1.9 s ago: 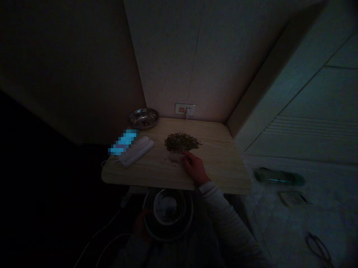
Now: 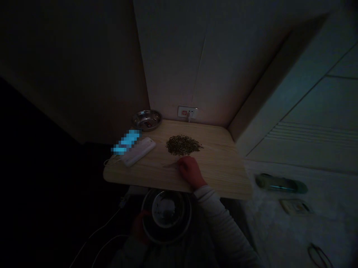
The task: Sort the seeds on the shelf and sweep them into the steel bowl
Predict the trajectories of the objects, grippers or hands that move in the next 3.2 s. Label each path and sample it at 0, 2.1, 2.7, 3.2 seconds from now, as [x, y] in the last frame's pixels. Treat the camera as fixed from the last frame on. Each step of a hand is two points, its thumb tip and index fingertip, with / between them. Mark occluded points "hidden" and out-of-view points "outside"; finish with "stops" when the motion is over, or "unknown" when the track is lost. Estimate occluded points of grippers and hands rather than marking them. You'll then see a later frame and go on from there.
clear plastic scraper: [172, 165] [178, 165] [181, 165] [183, 167]
right hand: [181, 166]/[178, 165] [188, 170]/[186, 165] [191, 170]/[189, 165] [191, 170]/[189, 166]

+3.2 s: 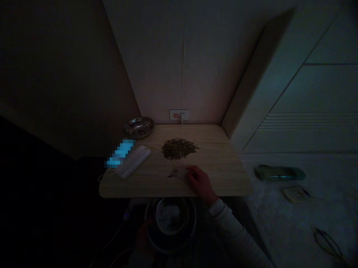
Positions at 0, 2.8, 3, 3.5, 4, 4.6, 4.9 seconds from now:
clear plastic scraper: [180, 171] [177, 175] [179, 174] [176, 175] [176, 177] [169, 177] [169, 177]
small batch of green seeds: [173, 174] [170, 178] [171, 179] [171, 179] [170, 181] [167, 182] [167, 182]
right hand: [188, 174]/[185, 169] [187, 176]/[184, 172] [187, 176]/[185, 172] [185, 177]/[184, 173] [185, 179]/[183, 175] [179, 179]/[176, 174] [178, 179]/[175, 174]

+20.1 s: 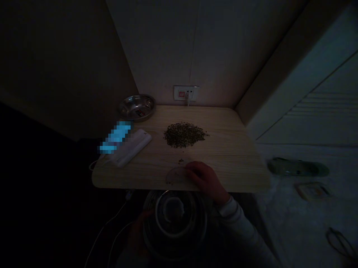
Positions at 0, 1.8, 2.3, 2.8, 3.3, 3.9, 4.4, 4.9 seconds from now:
left hand: [151, 215]/[152, 208] [151, 204]/[157, 199] [150, 202]/[156, 198] [155, 208]/[157, 207] [160, 212]/[160, 211] [158, 211]/[159, 212] unknown

